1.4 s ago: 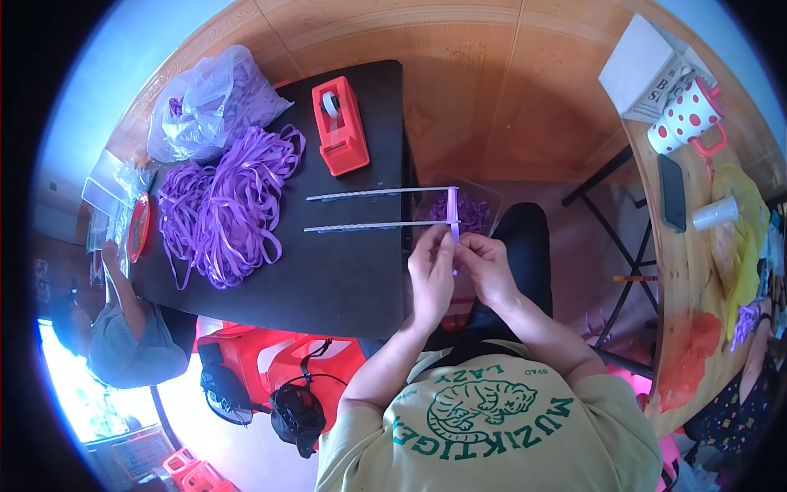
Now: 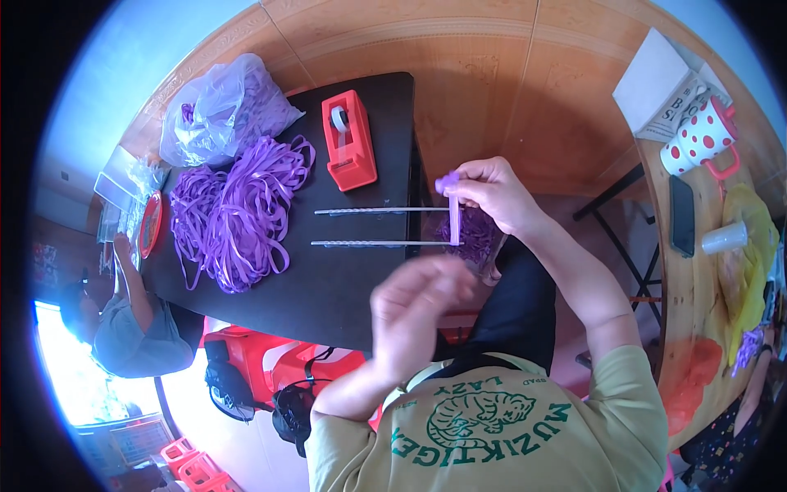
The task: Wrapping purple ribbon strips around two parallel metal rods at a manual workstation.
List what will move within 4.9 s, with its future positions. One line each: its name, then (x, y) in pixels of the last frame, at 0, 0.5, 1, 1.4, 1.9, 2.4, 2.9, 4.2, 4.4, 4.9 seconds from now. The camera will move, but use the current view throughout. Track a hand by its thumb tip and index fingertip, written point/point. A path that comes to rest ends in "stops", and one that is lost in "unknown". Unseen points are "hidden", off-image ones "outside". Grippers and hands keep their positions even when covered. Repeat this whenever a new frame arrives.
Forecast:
purple ribbon strip: (454, 212) (458, 223) stops
left hand: (450, 279)/(463, 266) (449, 229)/(444, 208) (453, 231)/(462, 222) (451, 247)/(459, 240) (453, 248)/(463, 242) (456, 252)/(463, 249) (456, 255)/(457, 244) (451, 253)/(458, 250) (438, 247)/(452, 246) (457, 244)/(461, 248)
right hand: (447, 185)/(449, 194) (457, 197)/(459, 204) (475, 238)/(470, 243) (476, 257)/(474, 251) (460, 272)/(464, 270) (467, 268)/(469, 264) (466, 258)/(464, 251) (460, 265)/(452, 267) (470, 262)/(462, 259) (409, 161)/(407, 158)

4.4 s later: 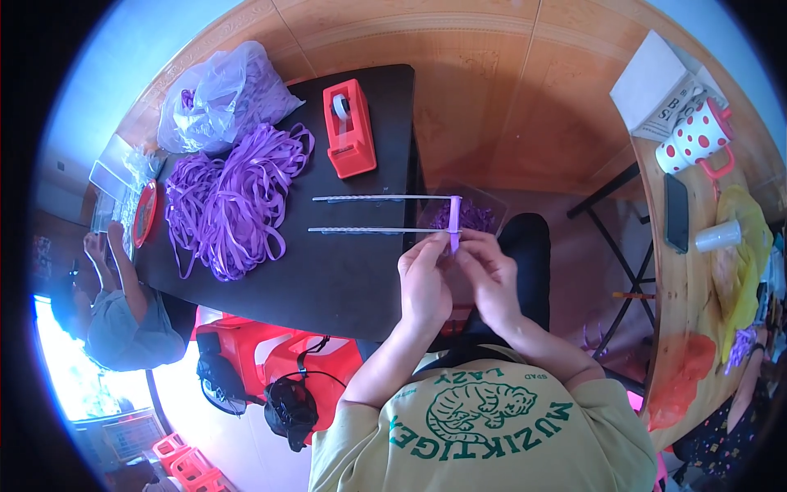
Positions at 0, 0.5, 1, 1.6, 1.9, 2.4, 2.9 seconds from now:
purple ribbon strip: (455, 221) (455, 216) (461, 238) (460, 213) (459, 201) (459, 212) (458, 224)
piece of clear tape: hidden hidden (348, 127) (347, 146) (356, 155) (374, 169) (463, 213)
left hand: (436, 236)/(449, 236) (455, 233)/(459, 237) (456, 239)/(464, 236) (454, 238)/(464, 233) (456, 240)/(464, 238) (446, 231)/(459, 237) (424, 217)/(446, 239)
right hand: (467, 252)/(459, 249) (410, 150)/(407, 147) (343, 126)/(347, 130) (346, 155)/(348, 155) (356, 162)/(361, 171) (373, 168)/(376, 172) (471, 212)/(475, 220)

